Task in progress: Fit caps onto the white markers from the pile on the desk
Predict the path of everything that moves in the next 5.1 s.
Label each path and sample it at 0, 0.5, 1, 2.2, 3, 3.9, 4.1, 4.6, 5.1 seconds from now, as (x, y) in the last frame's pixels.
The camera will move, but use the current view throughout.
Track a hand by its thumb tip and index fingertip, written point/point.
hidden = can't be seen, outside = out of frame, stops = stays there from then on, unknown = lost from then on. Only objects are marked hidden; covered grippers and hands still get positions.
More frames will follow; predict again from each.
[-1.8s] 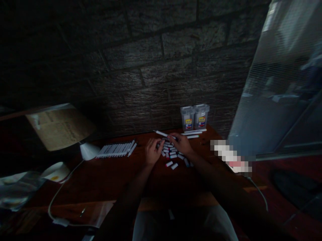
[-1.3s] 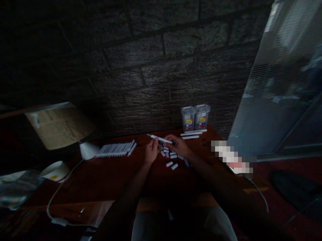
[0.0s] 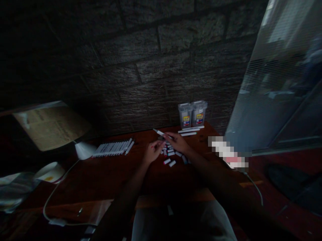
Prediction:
white marker: (163, 135) (173, 127) (166, 136) (164, 138) (160, 139) (161, 139) (159, 139) (162, 144) (160, 147)
white marker cap: hidden hidden (151, 136) (156, 137) (153, 136) (154, 136) (152, 137) (152, 144) (151, 148)
left hand: (166, 143)/(165, 146) (177, 165)/(172, 162) (149, 133)/(147, 131) (155, 135)/(153, 136) (149, 132)/(157, 134) (151, 132)/(156, 138) (149, 135)/(153, 135) (159, 139)/(159, 141) (147, 132)/(157, 137)
right hand: (164, 136)/(161, 136) (172, 127)/(171, 130) (163, 137)/(162, 137) (162, 140)/(161, 142) (161, 141)/(162, 132) (162, 140)/(161, 140) (163, 140)/(161, 139) (161, 148)/(162, 148) (160, 151)/(161, 151)

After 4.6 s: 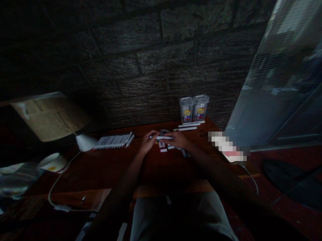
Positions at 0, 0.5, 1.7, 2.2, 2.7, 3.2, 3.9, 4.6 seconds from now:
white marker: (163, 137) (160, 140) (163, 138) (156, 135) (156, 134) (157, 135) (161, 139) (163, 131)
left hand: (159, 133)/(159, 134) (148, 125)/(158, 130) (163, 134)/(161, 140) (161, 133)/(159, 135) (161, 134)/(159, 132) (154, 129)/(155, 131) (162, 135)/(160, 135) (165, 136)/(161, 141)
right hand: (161, 141)/(162, 141) (160, 144)/(161, 144) (162, 141)/(163, 140) (166, 131)/(165, 129) (165, 129)/(167, 129) (164, 131)/(166, 136) (163, 133)/(166, 141) (165, 129)/(165, 129)

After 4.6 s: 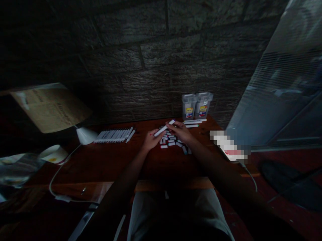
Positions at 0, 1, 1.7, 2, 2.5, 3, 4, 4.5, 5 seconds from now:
white marker: (164, 128) (182, 130) (182, 131) (181, 131) (179, 129) (178, 130) (179, 132) stops
white marker cap: (172, 123) (186, 119) (187, 121) (185, 120) (181, 119) (179, 121) (180, 122) (183, 121) (185, 121)
left hand: (166, 132)/(162, 138) (156, 126)/(160, 137) stops
right hand: (167, 125)/(166, 125) (191, 109)/(186, 123) (188, 112)/(184, 121) (187, 112)/(184, 121) (181, 113)/(178, 117) (178, 112)/(177, 121) (179, 111)/(175, 120) (184, 112)/(182, 123) (185, 112)/(183, 121)

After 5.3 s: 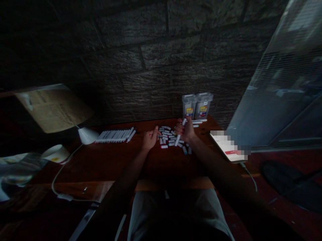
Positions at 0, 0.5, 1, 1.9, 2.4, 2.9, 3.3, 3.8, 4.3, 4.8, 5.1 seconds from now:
white marker: (181, 132) (174, 129) (170, 125) (188, 121) (192, 127) stops
white marker: (131, 136) (131, 136) (131, 136) (131, 136) (131, 136) (131, 136) (137, 136) (144, 135) (147, 135) (150, 127) (153, 131)
left hand: (158, 127)/(161, 137) (158, 127)/(161, 136) (157, 127)/(158, 138) (160, 129)/(160, 129) (160, 129)/(161, 130) (147, 131)/(143, 129) (144, 134)/(144, 130) (146, 133)/(147, 133) (148, 133)/(148, 134) (153, 129)/(155, 128) (158, 133)/(159, 131)
right hand: (184, 115)/(182, 122) (180, 111)/(179, 121) (173, 115)/(175, 121) (189, 119)/(190, 119) (184, 119)/(184, 120) (176, 121)/(175, 123) (175, 123)/(173, 126) (172, 129)/(170, 129) stops

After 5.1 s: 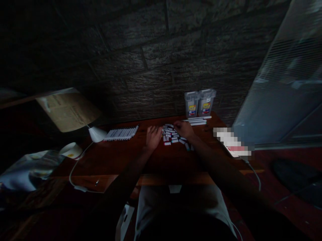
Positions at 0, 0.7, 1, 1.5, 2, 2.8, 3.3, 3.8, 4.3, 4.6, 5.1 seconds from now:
white marker: (156, 128) (157, 128) (161, 128) (164, 124) (159, 131) (162, 130) (148, 128) (155, 132) stops
left hand: (162, 131)/(163, 129) (164, 131)/(166, 130) (164, 132)/(168, 130) (166, 134)/(165, 132) (158, 130)/(161, 128) (155, 124)/(159, 132) (145, 120)/(146, 129) (154, 125)/(154, 132) (155, 125)/(155, 132) stops
right hand: (175, 126)/(173, 125) (166, 132)/(165, 126) (166, 133)/(164, 125) (168, 127)/(166, 124) (164, 133)/(162, 130) (164, 131)/(163, 126) (174, 127)/(172, 126) (174, 129)/(172, 129) (172, 131)/(170, 131) (167, 134)/(165, 133) (171, 132)/(168, 132)

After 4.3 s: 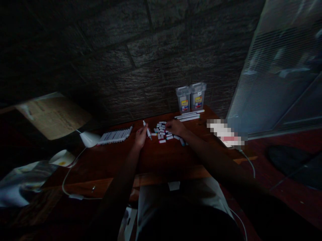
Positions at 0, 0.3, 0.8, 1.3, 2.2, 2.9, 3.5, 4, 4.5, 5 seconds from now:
left hand: (147, 124)/(149, 131) (148, 124)/(149, 130) (149, 125)/(150, 130) (151, 125)/(151, 131) (152, 125)/(152, 130) (153, 127)/(155, 128) (142, 123)/(147, 122) (146, 124)/(149, 122) (145, 123)/(147, 121) (152, 127)/(153, 126)
right hand: (166, 129)/(165, 128) (161, 132)/(160, 131) (166, 129)/(163, 130) (163, 131)/(162, 131) (163, 128)/(159, 124) (161, 122)/(161, 118) (160, 123)/(162, 120) (159, 128)/(158, 123) (158, 126)/(158, 125) (157, 131)/(156, 129)

